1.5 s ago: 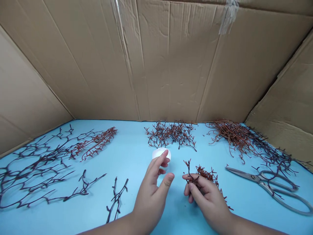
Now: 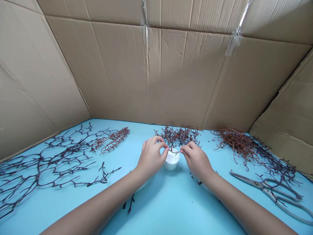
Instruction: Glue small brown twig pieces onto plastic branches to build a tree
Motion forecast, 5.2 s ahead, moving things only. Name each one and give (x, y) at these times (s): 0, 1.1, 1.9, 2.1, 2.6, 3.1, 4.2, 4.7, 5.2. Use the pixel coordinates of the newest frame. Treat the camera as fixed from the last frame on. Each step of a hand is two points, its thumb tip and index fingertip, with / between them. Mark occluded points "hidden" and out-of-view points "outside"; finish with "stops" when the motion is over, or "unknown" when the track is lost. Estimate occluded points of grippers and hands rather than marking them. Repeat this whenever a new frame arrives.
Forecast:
small dark forked plastic branch: (173, 152) (174, 154) (187, 146) (190, 148) (189, 176) (189, 181) (191, 179) (192, 181) (192, 181)
left hand: (167, 148)/(169, 150) (167, 149)/(169, 152) (167, 144)/(167, 138) (177, 155)/(177, 162) (193, 178)/(191, 173) (195, 181)/(190, 181) (194, 177)/(192, 182) (194, 180)/(191, 185) (194, 180)/(192, 186)
right hand: (183, 151)/(181, 153) (182, 153)/(180, 156) (192, 144)/(189, 148) (193, 147)/(190, 154) (189, 172)/(190, 181) (191, 175)/(190, 186) (201, 177)/(198, 178) (200, 179)/(196, 181) (200, 181)/(197, 182)

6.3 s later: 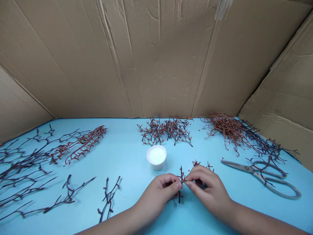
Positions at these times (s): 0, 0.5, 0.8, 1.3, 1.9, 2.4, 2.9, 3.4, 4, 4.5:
small dark forked plastic branch: (180, 184) (181, 184) (181, 184) (182, 185) (182, 187) (183, 189) (182, 186) (182, 185) (183, 177) (169, 154)
left hand: (183, 184)/(181, 189) (183, 183)/(181, 188) (183, 183)/(181, 189) (184, 185)/(182, 192) (186, 188)/(183, 197) (186, 191)/(185, 198) (185, 188)/(183, 195) (183, 185)/(182, 191) (182, 189)/(183, 181) (138, 147)/(139, 137)
right hand: (188, 183)/(186, 183) (190, 182)/(188, 182) (190, 179)/(188, 184) (192, 181)/(189, 187) (189, 180)/(189, 188) (190, 184)/(189, 192) (190, 182)/(189, 186) (191, 182)/(190, 183) (184, 185)/(182, 188) (180, 159)/(177, 161)

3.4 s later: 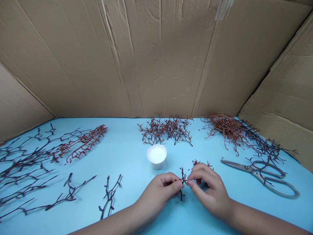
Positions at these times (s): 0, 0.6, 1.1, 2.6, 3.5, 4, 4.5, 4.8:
small dark forked plastic branch: (182, 183) (183, 176) (169, 153) (154, 149) (153, 149) (152, 150) (180, 140) (193, 147)
left hand: (183, 183)/(182, 189) (182, 187)/(183, 179) (139, 146)/(140, 136) (132, 139)/(134, 133) (128, 140)/(133, 134) (127, 141)/(134, 135) (132, 151)/(142, 150) (144, 169)/(143, 189)
right hand: (191, 181)/(190, 181) (184, 183)/(182, 186) (180, 158)/(177, 160) (164, 152)/(161, 153) (164, 150)/(160, 151) (163, 151)/(158, 154) (187, 144)/(185, 146) (202, 154)/(200, 156)

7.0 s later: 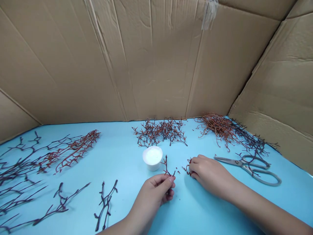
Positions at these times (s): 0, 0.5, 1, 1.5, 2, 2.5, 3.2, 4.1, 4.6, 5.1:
small dark forked plastic branch: (169, 172) (170, 173) (170, 173) (171, 173) (171, 173) (172, 174) (172, 176) (168, 176) (167, 174) (174, 167)
small brown twig piece: hidden (178, 170) (178, 171) (178, 172) (179, 174) (179, 174) (178, 175) (180, 171) (176, 169) (179, 157)
left hand: (174, 176)/(174, 184) (174, 178)/(174, 188) (174, 178)/(173, 188) (174, 179)/(172, 187) (174, 179)/(173, 188) (175, 180)/(173, 188) (176, 181)/(173, 190) (174, 181)/(175, 186) (173, 181)/(175, 188) (160, 175)/(154, 158)
right hand: (193, 172)/(193, 177) (183, 171)/(180, 175) (183, 173)/(180, 177) (184, 174)/(180, 178) (183, 176)/(179, 179) (184, 178)/(179, 181) (183, 178)/(178, 180) (185, 179)/(185, 173) (168, 190)/(168, 193) (174, 178)/(173, 181)

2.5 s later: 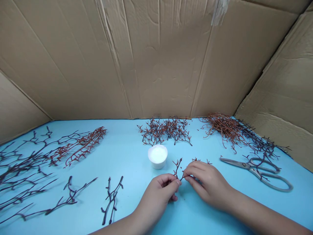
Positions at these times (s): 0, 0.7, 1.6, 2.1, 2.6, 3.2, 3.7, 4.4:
small dark forked plastic branch: (177, 174) (178, 175) (174, 175) (173, 174) (180, 166) (171, 165) (148, 149) (148, 156)
small brown twig piece: (184, 174) (184, 175) (186, 171) (183, 169) (185, 157) (176, 156) hidden hidden
left hand: (181, 180)/(178, 188) (182, 181)/(178, 189) (180, 181)/(181, 185) (180, 181)/(182, 188) (167, 174)/(161, 156) (157, 156)/(161, 160) (137, 141)/(140, 145) (141, 143)/(144, 146)
right hand: (189, 178)/(184, 180) (189, 178)/(183, 180) (191, 180)/(191, 173) (174, 189)/(174, 192) (179, 177)/(179, 181) (180, 176)/(176, 174) (164, 151)/(158, 152) (157, 158)/(157, 159)

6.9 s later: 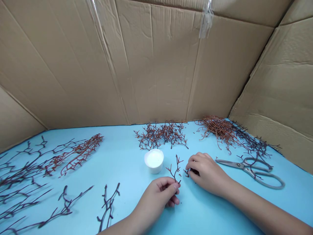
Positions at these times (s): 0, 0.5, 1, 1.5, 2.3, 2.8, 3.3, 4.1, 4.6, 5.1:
small dark forked plastic branch: (175, 174) (175, 174) (175, 174) (175, 174) (175, 174) (176, 174) (175, 174) (176, 174) (158, 154) (131, 136)
small brown twig piece: hidden hidden (186, 170) (182, 174) (182, 176) (181, 179) (181, 179) (182, 178) hidden hidden
left hand: (180, 183)/(178, 191) (180, 184)/(178, 191) (180, 184)/(179, 190) (180, 183)/(178, 189) (180, 183)/(178, 190) (179, 183)/(178, 190) (179, 182)/(177, 192) (180, 185)/(177, 191) (161, 162)/(161, 165) (132, 140)/(132, 139)
right hand: (191, 170)/(187, 174) (189, 170)/(187, 174) (190, 168)/(188, 172) (187, 174)/(183, 177) (184, 178)/(183, 182) (184, 179)/(182, 184) (183, 181)/(182, 185) (188, 180)/(187, 178) (163, 163)/(161, 172) (129, 138)/(131, 136)

